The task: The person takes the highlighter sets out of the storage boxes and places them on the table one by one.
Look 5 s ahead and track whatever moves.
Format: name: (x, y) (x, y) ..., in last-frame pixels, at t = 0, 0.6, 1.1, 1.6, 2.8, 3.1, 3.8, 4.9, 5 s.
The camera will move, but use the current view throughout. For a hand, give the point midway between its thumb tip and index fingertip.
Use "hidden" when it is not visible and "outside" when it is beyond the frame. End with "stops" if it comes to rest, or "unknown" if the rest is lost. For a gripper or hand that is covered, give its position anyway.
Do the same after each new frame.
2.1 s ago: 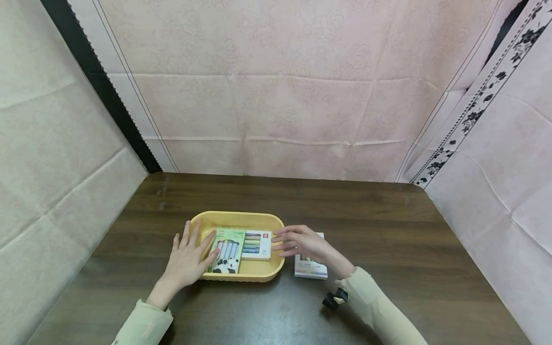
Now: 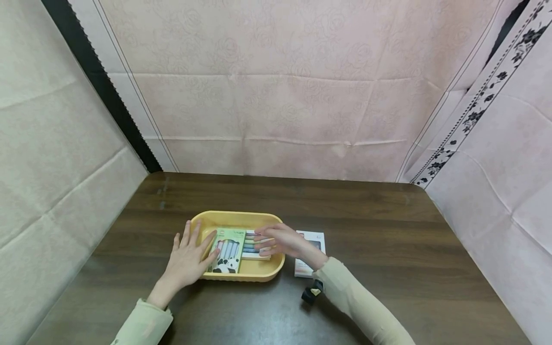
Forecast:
right hand: (256, 233) (252, 229) (250, 224) (248, 223) (244, 227) stops

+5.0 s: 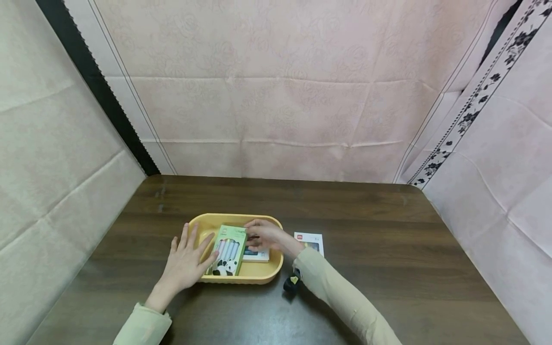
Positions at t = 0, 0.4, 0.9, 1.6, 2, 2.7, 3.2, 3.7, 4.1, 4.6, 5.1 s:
green panda highlighter box: (228, 250) (228, 250) (228, 249) (227, 250) (228, 249) (233, 248) (236, 246) (239, 245) (241, 245) (244, 244) (249, 243)
right hand: (242, 229) (242, 230) (242, 231) (241, 233) (242, 231) (248, 229) (252, 227) (256, 226) (258, 226) (262, 225) (267, 223)

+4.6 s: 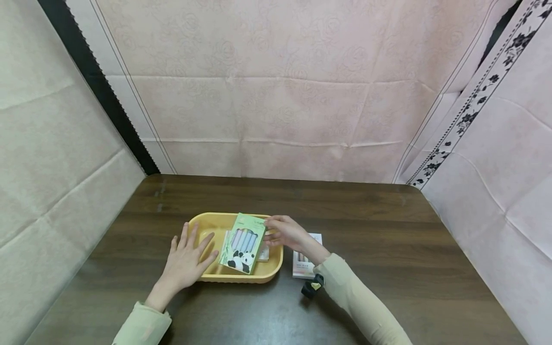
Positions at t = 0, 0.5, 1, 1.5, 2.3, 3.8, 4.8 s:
green panda highlighter box: (243, 243) (248, 242) (254, 242) (259, 243) (272, 243) (298, 249) (314, 256)
right hand: (261, 224) (266, 223) (271, 223) (277, 222) (286, 222) (305, 225) (321, 234)

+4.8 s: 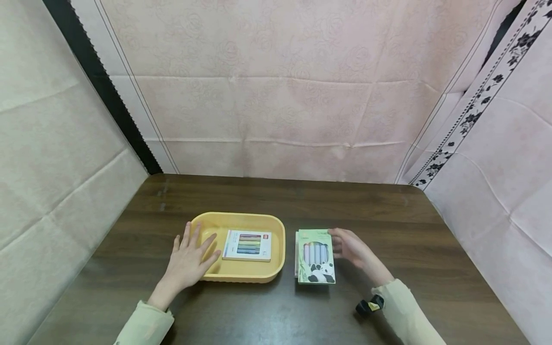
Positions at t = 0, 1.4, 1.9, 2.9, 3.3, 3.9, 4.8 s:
green panda highlighter box: (316, 256) (336, 259) (339, 259) (344, 257) stops
right hand: (323, 234) (341, 237) (347, 236) (350, 236) (349, 234) (348, 234) (352, 236)

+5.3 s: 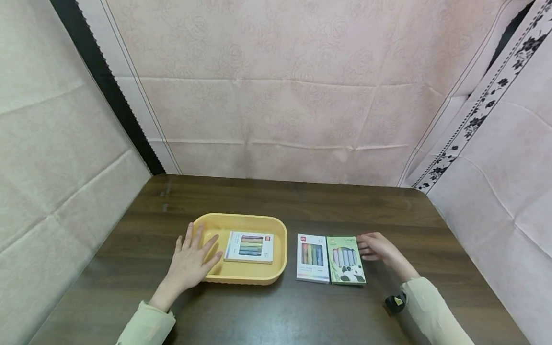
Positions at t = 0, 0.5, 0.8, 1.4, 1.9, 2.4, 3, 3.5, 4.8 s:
right hand: (356, 240) (357, 241) (359, 240) (357, 237) (349, 237) (344, 237) (336, 236) (329, 236) (308, 236)

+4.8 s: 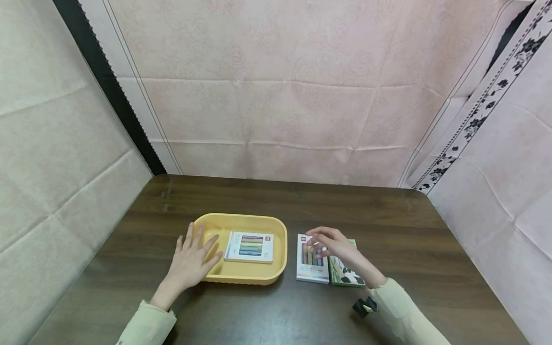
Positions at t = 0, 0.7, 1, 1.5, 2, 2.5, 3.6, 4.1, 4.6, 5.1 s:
right hand: (307, 236) (295, 236) (292, 234) (287, 231) (280, 231) (275, 230) (262, 229) (257, 229) (253, 232) (251, 232)

